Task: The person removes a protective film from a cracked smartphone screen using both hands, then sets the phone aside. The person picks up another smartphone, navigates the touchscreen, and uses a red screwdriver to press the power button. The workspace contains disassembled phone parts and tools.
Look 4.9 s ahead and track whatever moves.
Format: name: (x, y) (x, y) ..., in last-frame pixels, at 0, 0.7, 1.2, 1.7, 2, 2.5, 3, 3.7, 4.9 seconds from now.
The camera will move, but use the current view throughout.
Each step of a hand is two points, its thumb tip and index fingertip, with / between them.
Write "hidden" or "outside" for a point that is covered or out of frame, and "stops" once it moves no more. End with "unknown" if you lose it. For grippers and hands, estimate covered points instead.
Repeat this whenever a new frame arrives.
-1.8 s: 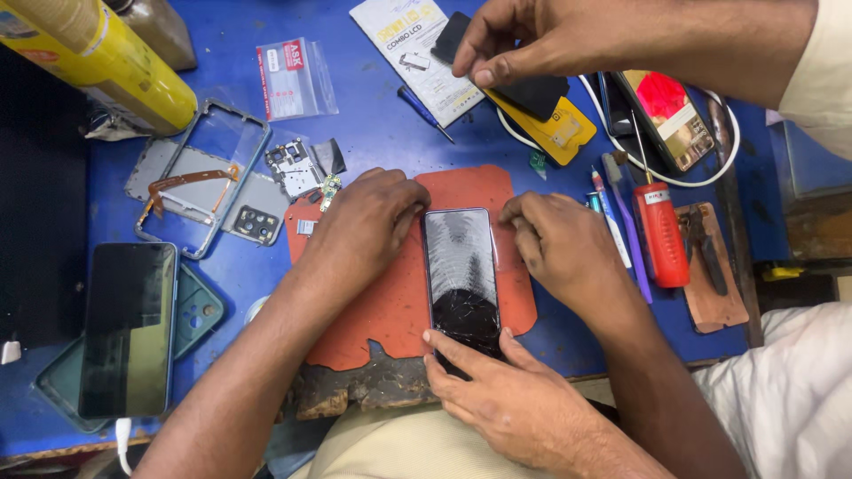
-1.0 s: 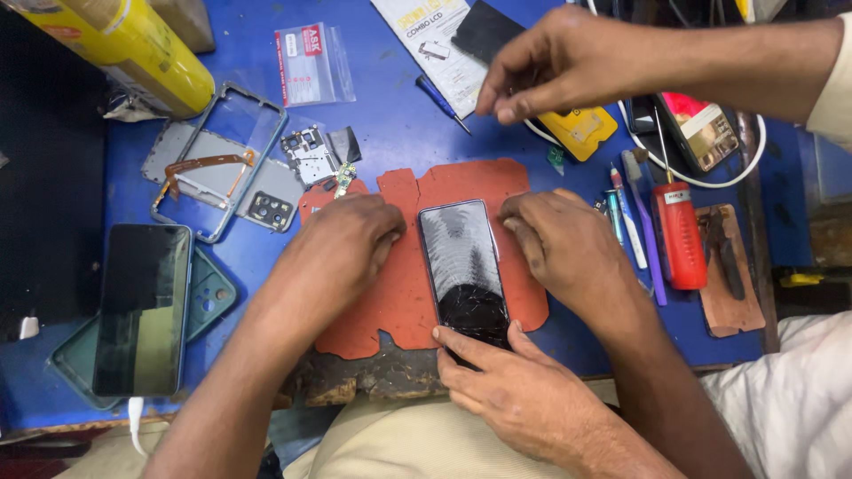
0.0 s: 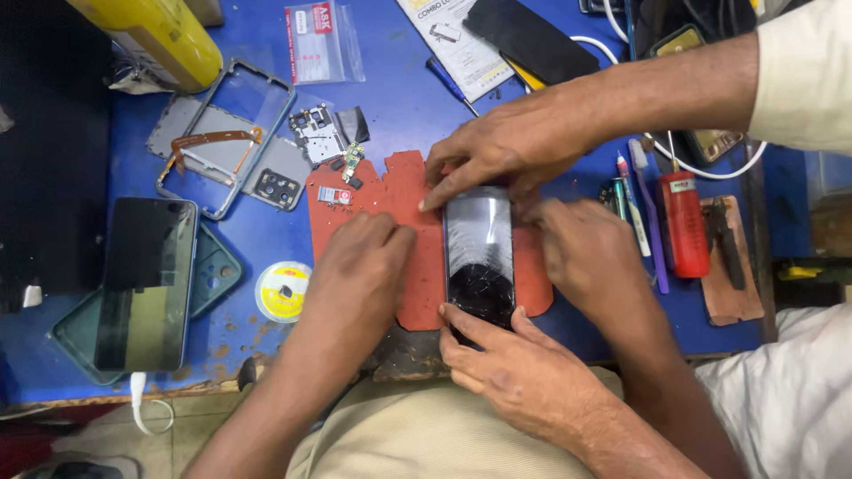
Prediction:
left hand: (394, 268)/(407, 246) (407, 266)/(417, 247) (378, 294)/(383, 264) (374, 304)/(379, 282) (413, 269)/(425, 245) (341, 311)/(350, 296) (405, 272)/(411, 257) (418, 261)/(421, 249) (344, 347)/(351, 338)
right hand: (548, 231)/(537, 220) (520, 280)/(511, 254) (517, 325)/(456, 314) (516, 341)/(468, 325) (527, 300)/(456, 297) (510, 351)/(467, 332) (523, 335)/(472, 322) (523, 321)/(469, 310) (495, 372)/(460, 347)

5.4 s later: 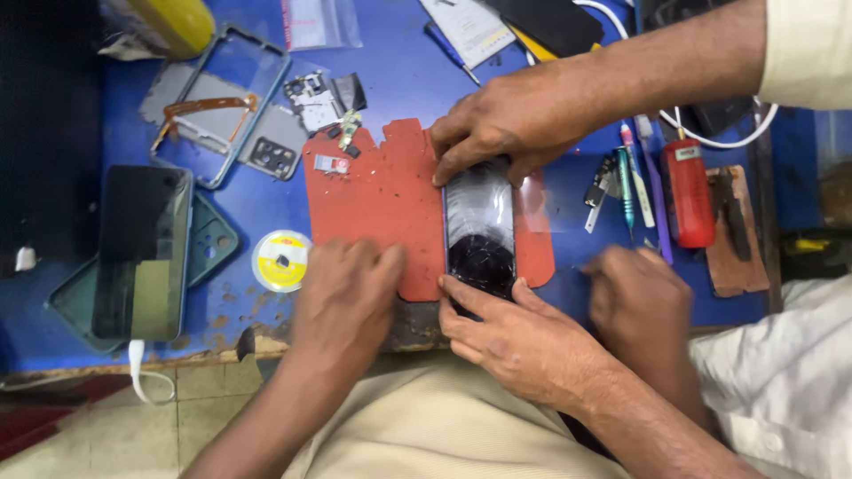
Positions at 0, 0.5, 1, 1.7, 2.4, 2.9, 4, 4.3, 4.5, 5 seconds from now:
left hand: (380, 284)/(389, 270) (395, 274)/(400, 264) (322, 364)/(330, 351) (375, 306)/(384, 292) (378, 293)/(387, 284) (346, 354)/(356, 337) (362, 310)/(371, 283) (360, 305)/(378, 261) (370, 308)/(387, 269) (405, 307)/(418, 264)
right hand: (516, 326)/(467, 307) (497, 340)/(460, 317) (492, 353)/(461, 325) (490, 356)/(458, 326) (516, 300)/(459, 292) (509, 327)/(465, 307) (496, 360)/(446, 323) (490, 363)/(449, 323) (485, 363)/(446, 325) (487, 368)/(448, 330)

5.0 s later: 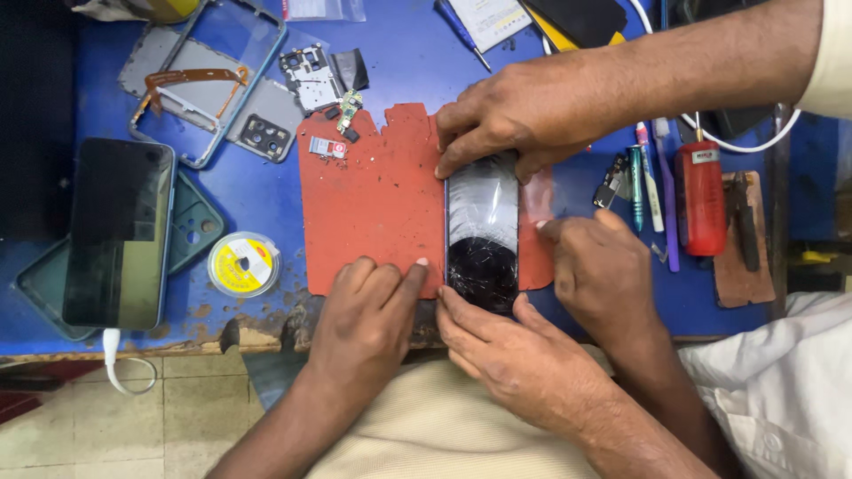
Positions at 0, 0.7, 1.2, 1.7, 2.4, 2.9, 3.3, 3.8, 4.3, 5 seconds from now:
left hand: (406, 304)/(422, 261) (426, 296)/(433, 255) (394, 341)/(407, 306) (424, 303)/(432, 257) (398, 322)/(412, 287) (405, 337)/(418, 292) (375, 357)/(392, 323) (426, 299)/(437, 265) (380, 379)/(398, 347) (423, 305)/(434, 266)
right hand: (487, 370)/(448, 329) (489, 369)/(438, 322) (499, 353)/(451, 321) (483, 374)/(438, 327) (488, 362)/(442, 327) (518, 329)/(447, 310) (486, 361)/(445, 329) (506, 337)/(451, 311) (491, 354)/(444, 321) (514, 340)/(452, 313)

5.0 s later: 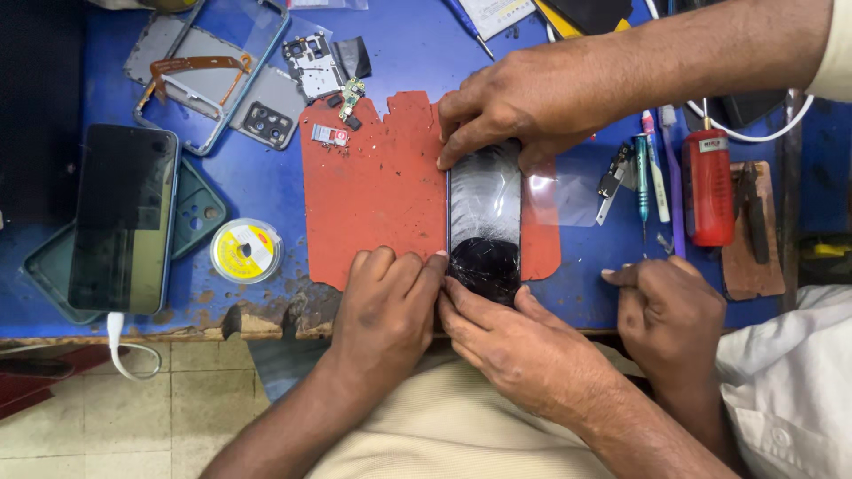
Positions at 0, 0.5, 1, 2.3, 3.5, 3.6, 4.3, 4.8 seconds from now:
left hand: (430, 293)/(440, 253) (352, 358)/(374, 320) (353, 297)/(373, 269) (392, 268)/(418, 241) (211, 408)/(199, 381) (224, 393)/(207, 375) (505, 324)/(464, 244) (528, 277)/(494, 178)
right hand: (520, 329)/(458, 302) (515, 340)/(456, 308) (516, 338)/(456, 306) (538, 320)/(472, 300) (521, 337)/(466, 310) (502, 346)/(462, 318) (613, 333)/(606, 325) (572, 222)/(588, 183)

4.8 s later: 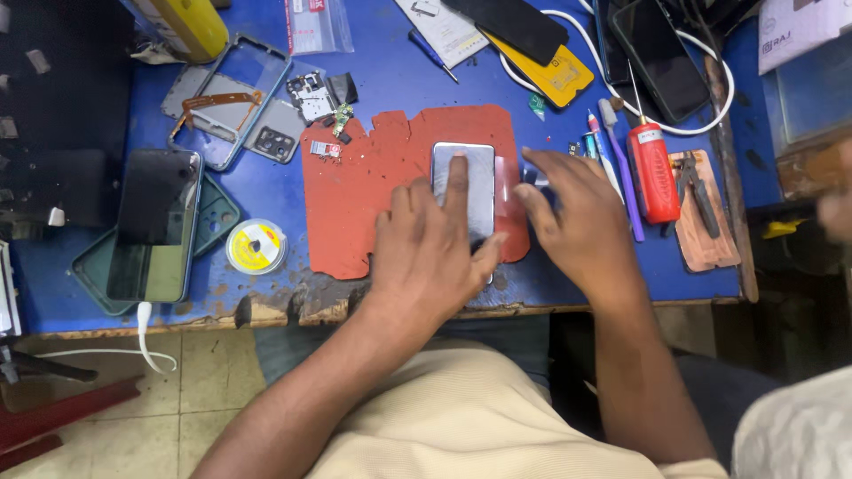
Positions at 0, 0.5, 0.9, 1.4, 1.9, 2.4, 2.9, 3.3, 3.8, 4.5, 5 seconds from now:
cracked smartphone: (463, 208) (465, 216) (494, 216) (476, 208) (449, 199) (455, 191) (451, 186) (457, 200) (427, 171) (439, 187) (436, 188)
clear plastic film: (516, 180) (517, 189) (523, 194) (533, 201) (545, 209) (528, 198) (526, 189) (514, 205) (485, 155) (491, 174) (487, 176)
left hand: (494, 245)/(454, 157) (464, 168)/(438, 126) (459, 155)/(452, 119) (419, 152)/(518, 179) (389, 156)/(481, 179) (399, 145)/(482, 175) (394, 133)/(479, 172) (408, 140)/(475, 182) (360, 114)/(444, 122) (384, 127)/(458, 157) (381, 126)/(458, 154)
right hand: (526, 193)/(535, 158) (503, 180)/(510, 155) (515, 176)/(504, 149) (520, 150)/(505, 118) (534, 180)/(510, 138) (525, 183)/(512, 155) (532, 170)/(516, 133) (522, 192)/(481, 100) (515, 194)/(499, 134) (491, 189)/(488, 148) (486, 193)/(483, 148)

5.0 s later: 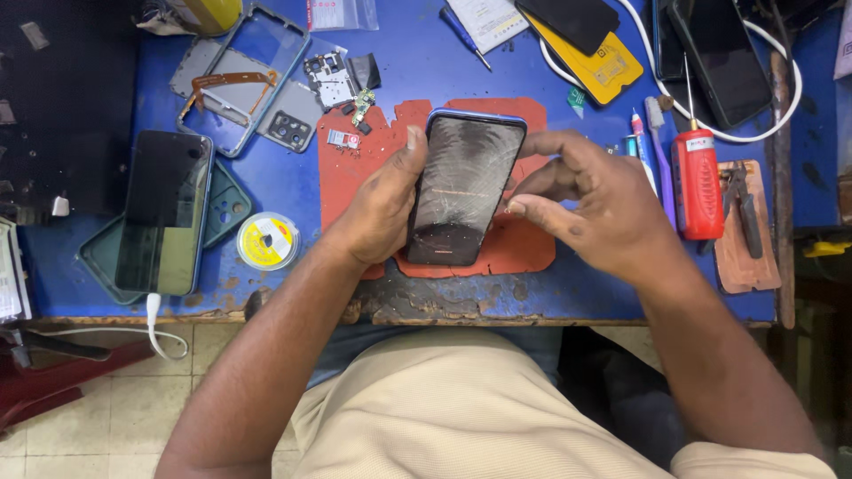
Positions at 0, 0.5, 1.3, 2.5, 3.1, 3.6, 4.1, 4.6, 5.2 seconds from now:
cracked smartphone: (463, 188) (463, 186) (449, 184) (451, 186) (455, 179) (470, 186) (482, 203) (475, 202) (466, 215)
clear plastic film: (522, 182) (522, 182) (515, 166) (512, 161) (512, 171) (513, 115) (526, 124) (501, 91) (459, 162)
left hand: (411, 126)/(492, 156) (410, 124)/(490, 152) (391, 107)/(481, 127) (395, 107)/(479, 125) (400, 108)/(482, 128) (421, 122)/(499, 129) (439, 143)/(523, 136) (423, 120)/(532, 138) (418, 125)/(530, 137)
right hand: (519, 203)/(521, 152) (521, 209)/(523, 154) (509, 206)/(516, 129) (504, 220)/(514, 122) (503, 221)/(507, 130) (514, 205)/(525, 122) (549, 115)/(552, 99) (512, 125)/(508, 66) (494, 160)/(461, 143)

